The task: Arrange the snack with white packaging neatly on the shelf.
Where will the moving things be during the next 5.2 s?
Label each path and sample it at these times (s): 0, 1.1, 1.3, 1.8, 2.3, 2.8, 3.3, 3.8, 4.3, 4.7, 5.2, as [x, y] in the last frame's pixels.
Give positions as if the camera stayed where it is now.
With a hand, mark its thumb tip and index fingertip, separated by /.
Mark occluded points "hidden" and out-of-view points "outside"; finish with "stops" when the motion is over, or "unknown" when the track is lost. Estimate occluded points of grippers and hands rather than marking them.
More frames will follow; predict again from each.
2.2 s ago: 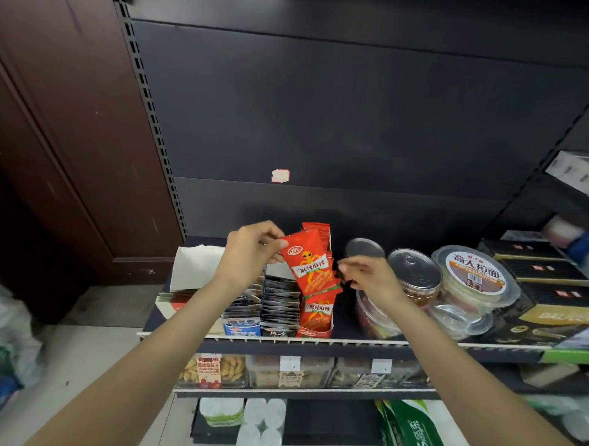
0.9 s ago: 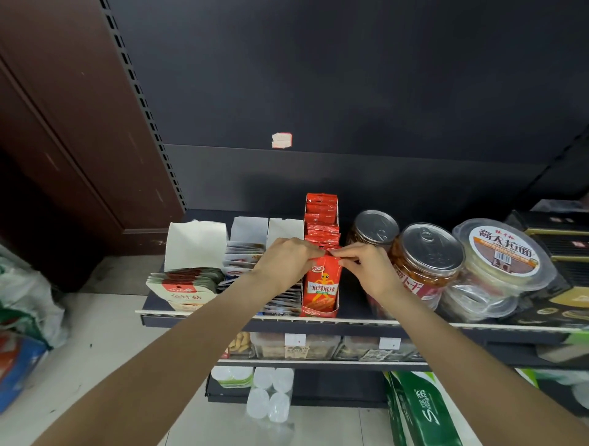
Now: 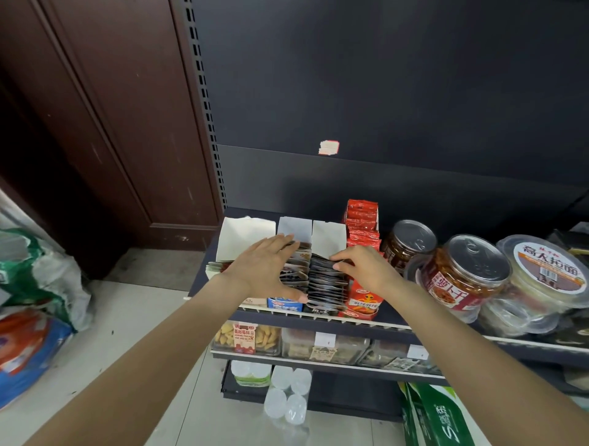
white seaweed snack packet: hidden [326, 244] [322, 227] [317, 213] [290, 234] [313, 211] [335, 208] [323, 209] [317, 223] [319, 223] [315, 230]
left hand: [307, 293]/[301, 235] [310, 278]/[301, 228] [303, 234]/[299, 210] [286, 209]/[286, 195] [277, 233]/[278, 189] [284, 215]/[285, 206] [289, 224]/[294, 206] [303, 233]/[295, 215] [300, 244]/[294, 212] [300, 244]/[295, 212] [310, 261]/[310, 235]
right hand: [334, 265]/[328, 254] [357, 229]/[349, 224] [369, 209]/[359, 207] [372, 210]/[362, 205] [353, 238]/[358, 205] [370, 200]/[361, 199] [363, 200]/[359, 200] [341, 204]/[339, 202] [331, 217]/[326, 215] [332, 214]/[327, 214] [324, 251]/[319, 244]

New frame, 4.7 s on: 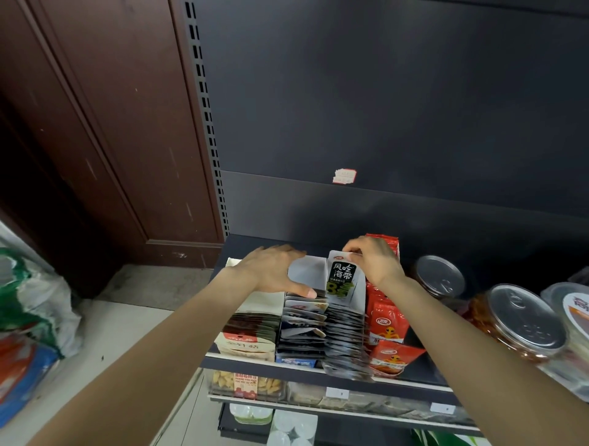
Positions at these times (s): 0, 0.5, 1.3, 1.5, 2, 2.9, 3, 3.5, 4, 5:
white seaweed snack packet: [341, 277] [344, 301] [344, 301] [344, 301] [344, 301] [344, 301] [344, 301] [344, 301] [344, 301] hidden
white seaweed snack packet: hidden hidden [361, 328] [378, 308] [369, 312] [388, 312] [384, 309] [381, 290] [366, 286] [345, 284]
left hand: [315, 292]/[307, 250] [329, 319]/[326, 280] [323, 308]/[319, 273] [319, 275]/[323, 254] [307, 258]/[310, 261] [313, 270]/[319, 223] [313, 272]/[317, 228] [321, 272]/[320, 244] [314, 296]/[310, 250] [313, 293]/[309, 252]
right hand: [349, 252]/[343, 251] [343, 302]/[337, 291] [374, 280]/[369, 276] [403, 250]/[398, 251] [400, 263]/[397, 259] [415, 280]/[414, 251] [419, 277]/[413, 249] [406, 250]/[402, 253] [388, 253]/[385, 246] [359, 258]/[355, 249]

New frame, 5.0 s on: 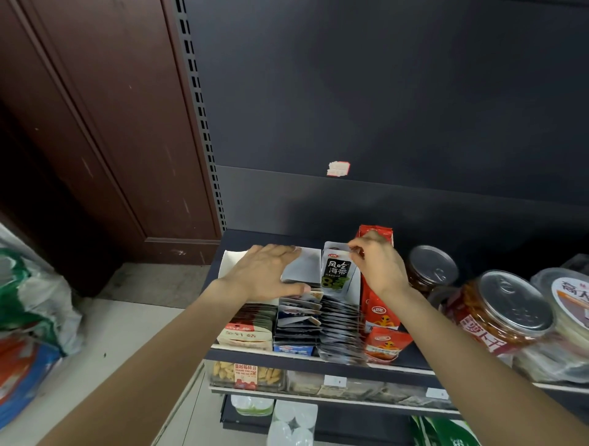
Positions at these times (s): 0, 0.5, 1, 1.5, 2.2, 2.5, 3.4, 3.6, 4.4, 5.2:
white seaweed snack packet: [337, 271] [335, 287] [335, 287] [335, 287] [335, 287] [335, 287] [335, 287] [335, 287] hidden hidden
white seaweed snack packet: hidden hidden [341, 309] [364, 254] [346, 254] [344, 260] [357, 286] [363, 288] [335, 287] [343, 299]
left hand: [308, 283]/[305, 243] [307, 297]/[308, 272] [311, 300]/[310, 274] [300, 216]/[310, 241] [304, 244]/[303, 204] [303, 248]/[302, 206] [319, 286]/[315, 259] [321, 316]/[320, 272] [312, 313]/[317, 278] [313, 311]/[312, 275]
right hand: [353, 249]/[349, 240] [337, 297]/[331, 284] [359, 267]/[349, 258] [403, 214]/[399, 207] [382, 251]/[392, 216] [382, 255]/[395, 215] [392, 247]/[388, 246] [391, 250]/[386, 245] [353, 253]/[348, 246] [340, 296]/[335, 283]

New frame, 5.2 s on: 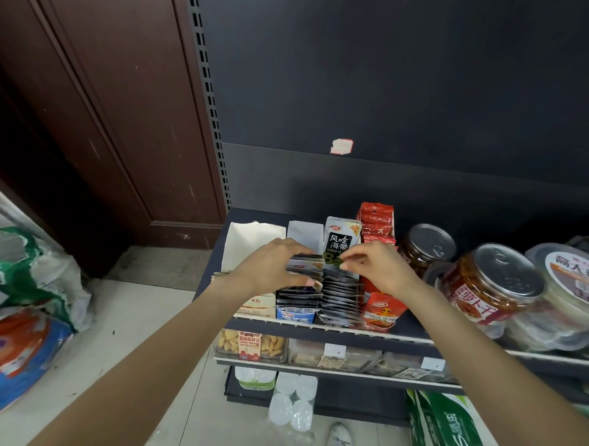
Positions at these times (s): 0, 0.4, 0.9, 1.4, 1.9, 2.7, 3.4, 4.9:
white seaweed snack packet: hidden hidden [355, 254] [384, 221] [377, 201] [368, 212] [366, 248] [348, 258]
left hand: [314, 278]/[314, 246] [313, 278]/[313, 247] [318, 259]/[315, 236] [319, 199]/[325, 217] [327, 212]/[321, 178] [314, 220]/[313, 191] [315, 290]/[315, 246] [312, 287]/[314, 248]
right hand: [340, 266]/[336, 254] [342, 265]/[333, 259] [371, 226]/[366, 223] [411, 208]/[411, 205] [419, 206]/[408, 195] [425, 216]/[409, 197] [388, 227]/[384, 220] [340, 271]/[333, 260]

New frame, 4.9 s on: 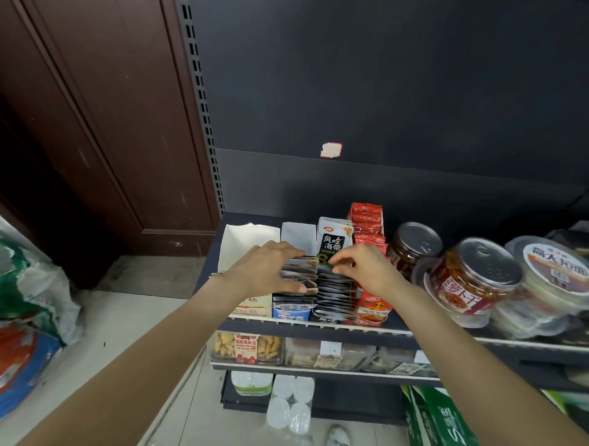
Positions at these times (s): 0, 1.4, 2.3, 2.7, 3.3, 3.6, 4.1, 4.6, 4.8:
white seaweed snack packet: hidden [380, 225] [404, 224] [401, 222] [378, 239] [369, 221] [342, 236] [331, 237] [331, 236]
left hand: [307, 284]/[308, 247] [309, 211]/[315, 219] [325, 229]/[326, 186] [322, 227]/[324, 187] [316, 271]/[312, 234] [304, 291]/[307, 249] [305, 287]/[309, 251] stops
right hand: [333, 268]/[326, 258] [392, 206]/[392, 204] [406, 243]/[415, 205] [413, 239]/[413, 209] [401, 221]/[395, 219] [402, 209]/[398, 203] [361, 224]/[354, 220] [351, 227]/[343, 223] [348, 232]/[342, 219]

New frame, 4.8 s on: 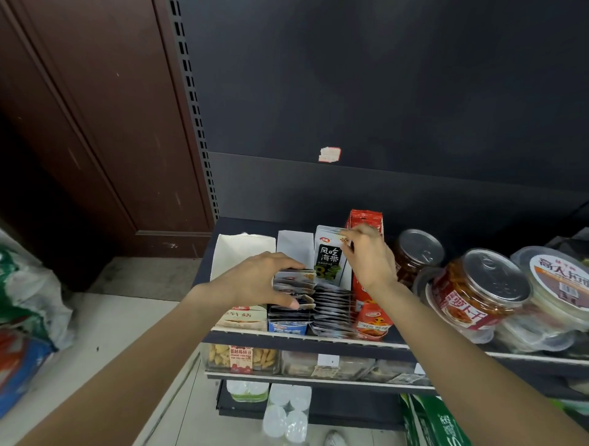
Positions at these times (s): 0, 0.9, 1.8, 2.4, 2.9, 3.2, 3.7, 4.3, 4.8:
white seaweed snack packet: [329, 257] [338, 284] [338, 284] [338, 284] [338, 284] [338, 284] hidden hidden hidden
white seaweed snack packet: hidden [343, 267] [369, 234] [365, 244] [352, 249] [349, 263] [335, 264] [329, 261] [331, 261]
left hand: [301, 300]/[306, 261] [302, 283]/[301, 251] [322, 240]/[326, 217] [321, 251]/[320, 207] [309, 253]/[301, 228] [307, 297]/[306, 255] [304, 297]/[308, 261] stops
right hand: [347, 241]/[341, 228] [360, 247]/[349, 235] [431, 248]/[413, 236] [415, 265]/[417, 232] [395, 236]/[392, 228] [379, 241]/[377, 232] [349, 241]/[341, 236] [344, 238]/[338, 229] [330, 285]/[325, 277]

